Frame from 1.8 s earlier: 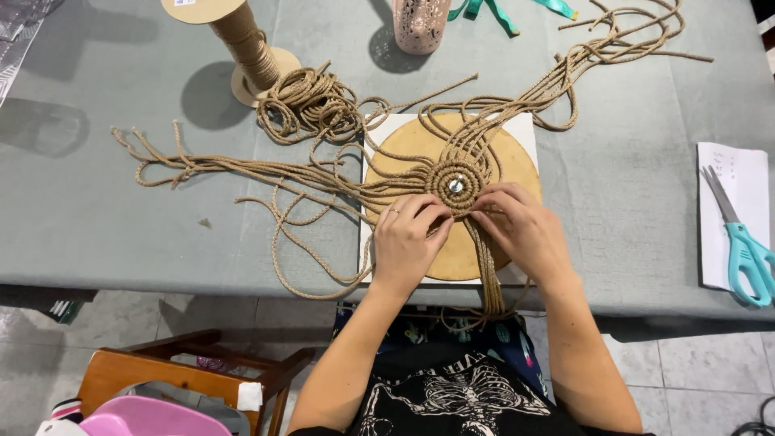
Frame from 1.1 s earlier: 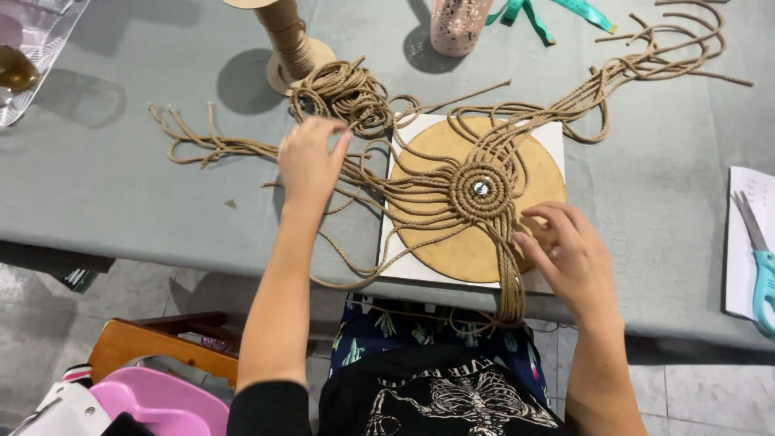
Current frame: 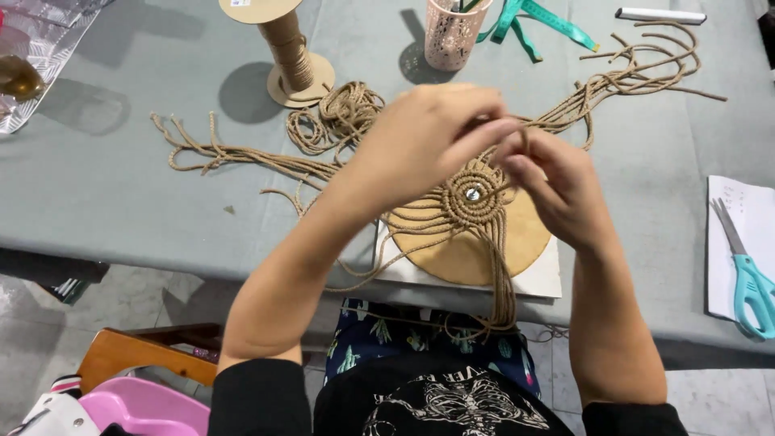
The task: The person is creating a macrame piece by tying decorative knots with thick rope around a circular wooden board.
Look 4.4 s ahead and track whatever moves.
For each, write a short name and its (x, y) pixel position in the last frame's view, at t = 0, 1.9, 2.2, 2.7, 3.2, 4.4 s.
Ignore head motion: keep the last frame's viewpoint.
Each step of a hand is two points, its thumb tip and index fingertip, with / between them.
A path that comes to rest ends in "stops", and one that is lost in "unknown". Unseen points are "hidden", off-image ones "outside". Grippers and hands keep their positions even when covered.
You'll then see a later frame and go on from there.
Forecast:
cut length of tan rope: (517, 131) (413, 329) (483, 234) (486, 238) (492, 239) (335, 305)
left hand: (511, 127)/(494, 141) (93, 271)/(101, 271) (482, 249)/(497, 241) (495, 243)/(505, 232) (489, 230)/(500, 222) (86, 342)/(95, 337)
right hand: (510, 155)/(505, 172) outside/(760, 234) (508, 249)/(510, 248) (489, 253)/(491, 253) (498, 245)/(498, 245) (551, 252)/(542, 248)

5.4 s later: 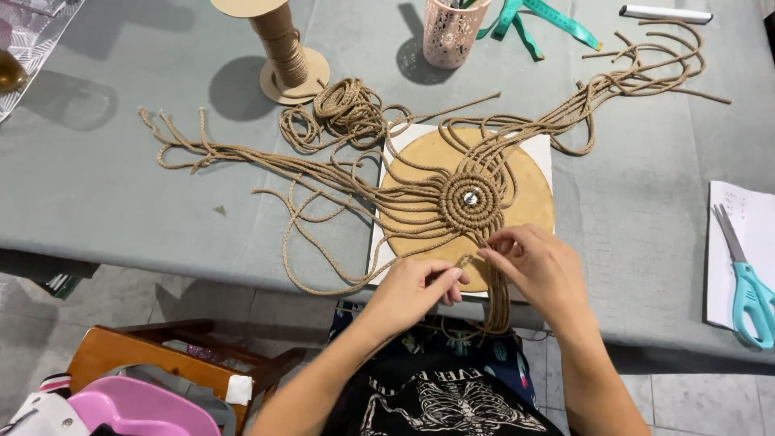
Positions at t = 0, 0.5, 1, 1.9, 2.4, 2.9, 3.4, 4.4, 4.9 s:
cut length of tan rope: (464, 260) (429, 291) (429, 294) (439, 287) (451, 281) (466, 278) (465, 313) (447, 290) (446, 295)
tan rope guide strand: (484, 246) (481, 240) (494, 226) hidden hidden hidden hidden (510, 249) (511, 247)
left hand: (461, 272)/(464, 291) (476, 237)/(479, 258) (478, 237)/(480, 250) (475, 246)/(480, 261) (474, 244)/(484, 251) (494, 238)/(488, 250) (492, 236)/(496, 251) (470, 264)/(490, 251) (486, 258)/(486, 252)
right hand: (484, 253)/(492, 241) (483, 249)/(483, 239) (497, 226)/(498, 225) (484, 245)/(485, 238) (500, 230)/(501, 222) (488, 264)/(496, 267) outside/(416, 434) (515, 252)/(512, 245) (520, 247)/(516, 242)

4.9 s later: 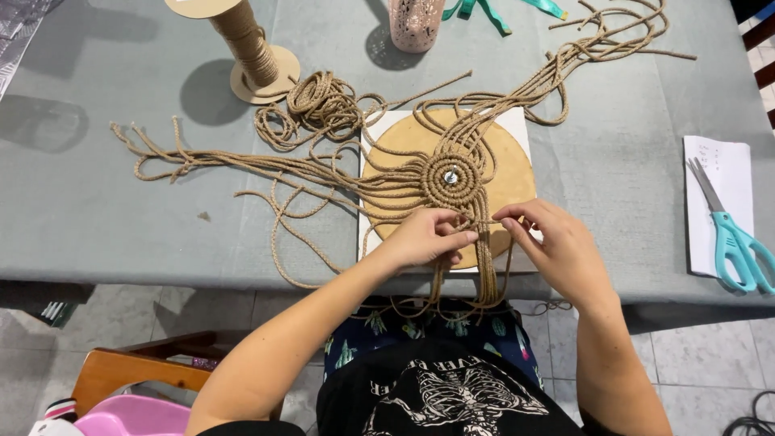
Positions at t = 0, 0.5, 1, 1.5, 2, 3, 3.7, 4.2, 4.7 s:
cut length of tan rope: (437, 276) (448, 274) (452, 272) (451, 258) (448, 262) (448, 267) (456, 270) (455, 266) (454, 262)
tan rope guide strand: (494, 222) (498, 220) hidden hidden hidden (482, 221) (486, 219) (488, 211) (485, 209)
left hand: (472, 236)/(472, 230) (469, 238)/(477, 233) (478, 224)/(490, 224) (473, 217)/(484, 217) (472, 224)/(479, 223) (472, 220)/(474, 220) (477, 230)/(474, 207) (467, 215)/(465, 208) (456, 213)/(452, 206)
right hand: (503, 220)/(498, 216) (502, 223)/(502, 209) (463, 249)/(456, 251) (445, 280)/(444, 283) (439, 290)/(440, 296) (479, 225)/(479, 215) (484, 220)/(482, 214) (493, 209)/(495, 206) (492, 208)/(495, 204)

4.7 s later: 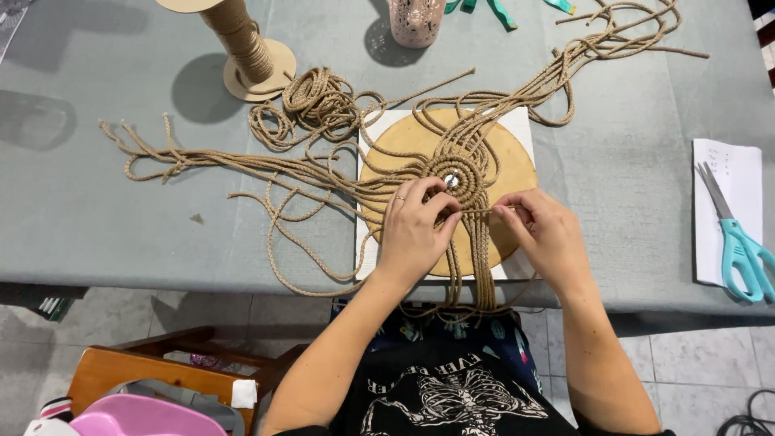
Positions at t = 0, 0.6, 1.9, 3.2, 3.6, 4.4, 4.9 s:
tan rope guide strand: (487, 212) (479, 227) (488, 241) (489, 213) (480, 213) (479, 216) (468, 213)
tan rope working strand: hidden hidden (475, 258) (461, 259) (412, 298) (453, 222) (447, 225)
left hand: (457, 215)/(453, 209) (452, 220)/(448, 208) (504, 299)/(513, 272) (459, 296)/(454, 262) (339, 352)/(331, 322) (451, 229)/(448, 213) (436, 226)/(441, 225)
right hand: (494, 211)/(497, 207) (479, 241)/(482, 224) (498, 230)/(464, 227) (488, 215)/(489, 213) (482, 219)/(481, 218) (484, 227)/(477, 205) (467, 218)/(464, 206)

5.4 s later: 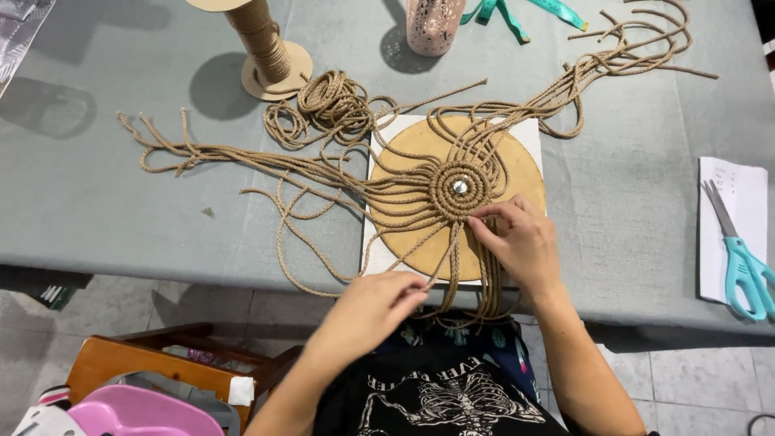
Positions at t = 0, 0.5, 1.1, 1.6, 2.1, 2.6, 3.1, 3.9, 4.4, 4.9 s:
tan rope guide strand: (476, 217) (494, 212) (488, 222) (489, 216) (485, 214) (482, 222) (477, 215) (484, 238) (492, 221) (492, 224)
tan rope working strand: (438, 264) (484, 212) (473, 231) (436, 308) (469, 231) (455, 228) (460, 237) hidden hidden hidden
tan rope working strand: hidden hidden hidden hidden hidden hidden hidden (476, 234) (487, 257) (410, 145)
left hand: (423, 290)/(427, 284) (477, 207)/(485, 202) (475, 232)/(474, 219) (417, 365)/(405, 368) (483, 244)/(475, 218) (453, 237)/(445, 220) (462, 269)/(453, 264) (474, 237)/(463, 228) (491, 280)/(493, 253) (391, 138)/(385, 117)
right hand: (471, 222)/(475, 214) (487, 223)/(495, 206) (486, 226)/(488, 225) (491, 219)/(490, 221) (482, 220)/(482, 221) (479, 230)/(478, 213) (474, 219)/(479, 212) (478, 249)/(493, 248) (489, 227)/(489, 216) (491, 224)/(487, 226)

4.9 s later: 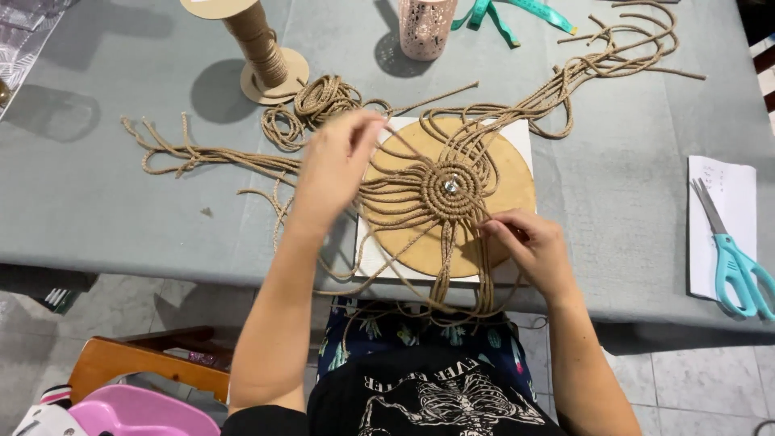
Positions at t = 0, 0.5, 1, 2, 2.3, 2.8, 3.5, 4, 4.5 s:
tan rope working strand: (406, 145) (342, 157) (342, 164) (470, 230) (463, 228) (458, 228) (465, 222) (478, 213) (478, 240)
left hand: (387, 139)/(381, 118) (481, 233)/(476, 218) (474, 245)/(468, 231) (470, 234)/(466, 223) (458, 228)/(454, 217) (451, 226)/(449, 234) (463, 236)/(464, 218) (477, 224)/(477, 211) (477, 257)/(470, 249)
right hand: (486, 223)/(482, 226) (489, 216)/(493, 207) (484, 232)/(485, 231) (486, 218)/(483, 211) (487, 233)/(485, 210) (475, 220)/(477, 212) (493, 212)/(476, 211) (482, 221)/(483, 207) (487, 222)/(488, 225)

